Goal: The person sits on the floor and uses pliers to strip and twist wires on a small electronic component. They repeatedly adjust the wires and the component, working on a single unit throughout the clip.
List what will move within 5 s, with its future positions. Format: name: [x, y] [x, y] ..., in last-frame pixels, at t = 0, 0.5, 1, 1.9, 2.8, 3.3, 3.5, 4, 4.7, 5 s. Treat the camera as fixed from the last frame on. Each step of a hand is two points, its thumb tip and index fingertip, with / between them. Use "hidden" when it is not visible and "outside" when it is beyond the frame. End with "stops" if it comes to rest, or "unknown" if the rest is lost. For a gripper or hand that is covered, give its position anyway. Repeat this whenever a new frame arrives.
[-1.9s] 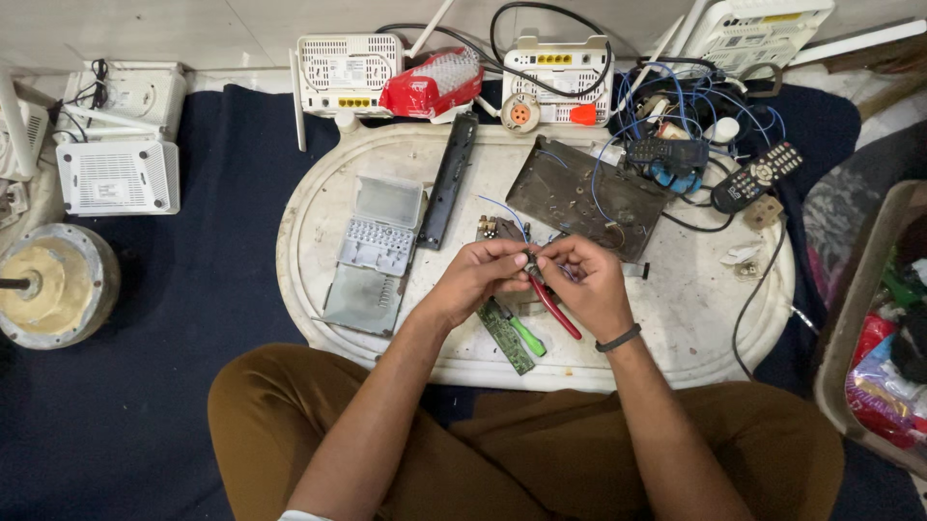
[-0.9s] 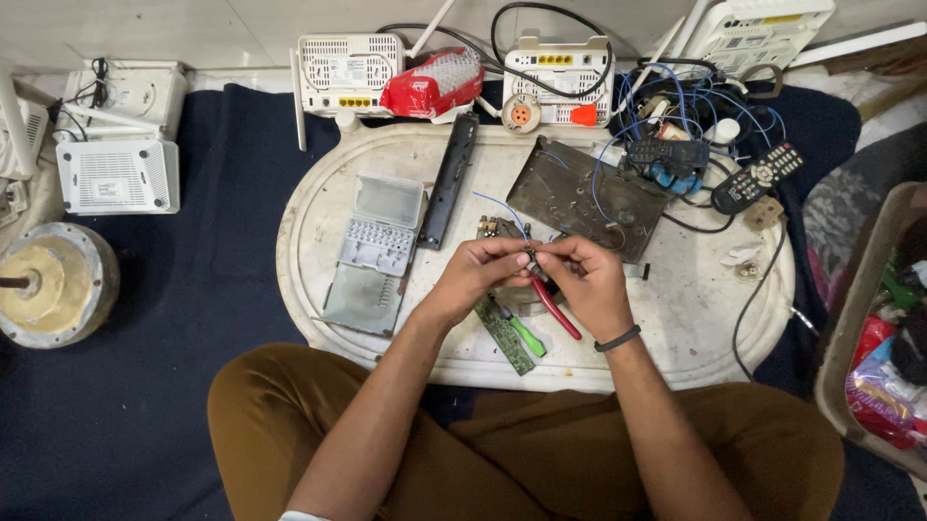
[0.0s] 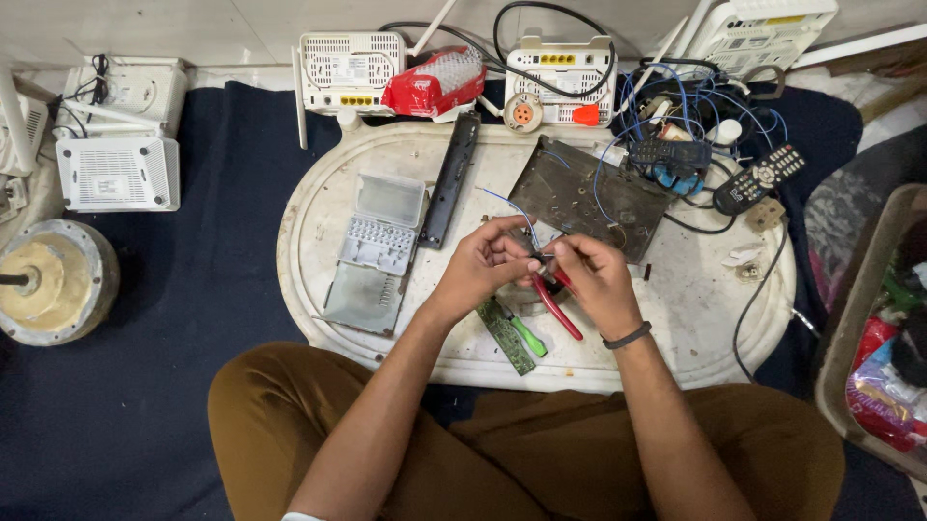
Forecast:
left hand: [532, 268]/[532, 223] [530, 264]/[532, 227] [533, 268]/[532, 228] [541, 264]/[534, 227] [537, 261]/[528, 219] [532, 258]/[520, 215] [531, 258]/[518, 213] [538, 264]/[525, 210] [516, 252]/[525, 218] [533, 269]/[541, 241]
right hand: [559, 248]/[547, 253] [563, 247]/[548, 251] [549, 259]/[546, 256] [556, 251]/[552, 245] [556, 253]/[555, 231] [550, 255]/[545, 240] [551, 255]/[549, 242] [548, 258]/[554, 249] [557, 256]/[562, 249] [548, 264]/[553, 254]

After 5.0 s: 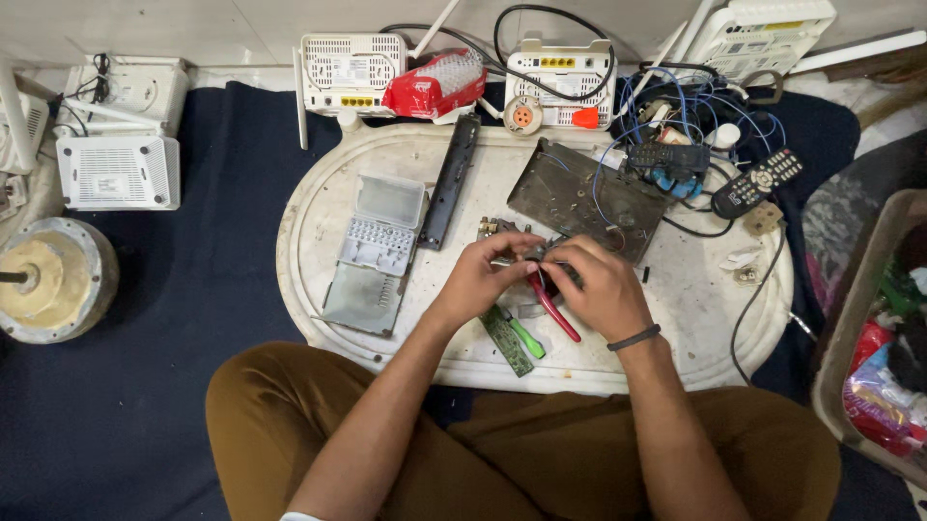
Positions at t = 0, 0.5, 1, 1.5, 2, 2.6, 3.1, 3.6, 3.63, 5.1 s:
small electronic component with blue wire: [536, 259] [537, 258] [537, 255] [543, 266] [539, 259] [542, 255] [530, 256] [527, 263] [526, 262] [556, 246]
left hand: [531, 271]/[538, 243] [526, 264]/[534, 248] [529, 263]/[530, 240] [529, 270]/[537, 256] [525, 264]/[523, 245] [496, 236]/[494, 224] [501, 248]/[501, 236] [498, 251]/[509, 253] [493, 247]/[502, 249] [450, 240]/[426, 203]
right hand: [546, 266]/[551, 256] [555, 263]/[546, 267] [545, 264]/[548, 250] [559, 268]/[557, 266] [566, 246]/[556, 256] [558, 261]/[556, 250] [533, 272]/[541, 246] [533, 269]/[535, 260] [536, 267]/[539, 257] [558, 253]/[556, 244]

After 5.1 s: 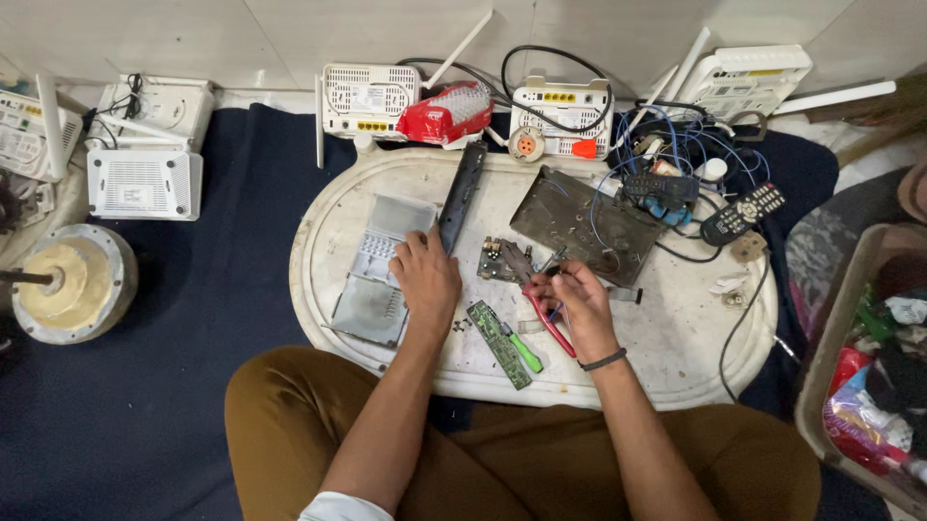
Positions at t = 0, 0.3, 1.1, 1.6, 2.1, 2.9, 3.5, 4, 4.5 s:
small electronic component with blue wire: [553, 271] [551, 268] [555, 268] [558, 274] [544, 279] [531, 278] hidden hidden hidden
long black plastic panel: [459, 198] [458, 200] [476, 192] [542, 233] [566, 252] [563, 253] [569, 251] stops
left hand: [453, 262]/[432, 227] [455, 265]/[430, 228] [470, 236]/[446, 218] [503, 272]/[492, 242] [514, 287]/[513, 253] [508, 297]/[526, 252] [507, 298]/[530, 254] [509, 302]/[533, 255] [524, 290]/[538, 259]
right hand: [555, 277]/[553, 268] [552, 279]/[552, 266] [561, 274]/[556, 266] [565, 274]/[566, 259] [540, 295]/[540, 265] [541, 285]/[542, 270] [529, 293]/[528, 274] [530, 289]/[537, 273] [537, 292]/[538, 276]

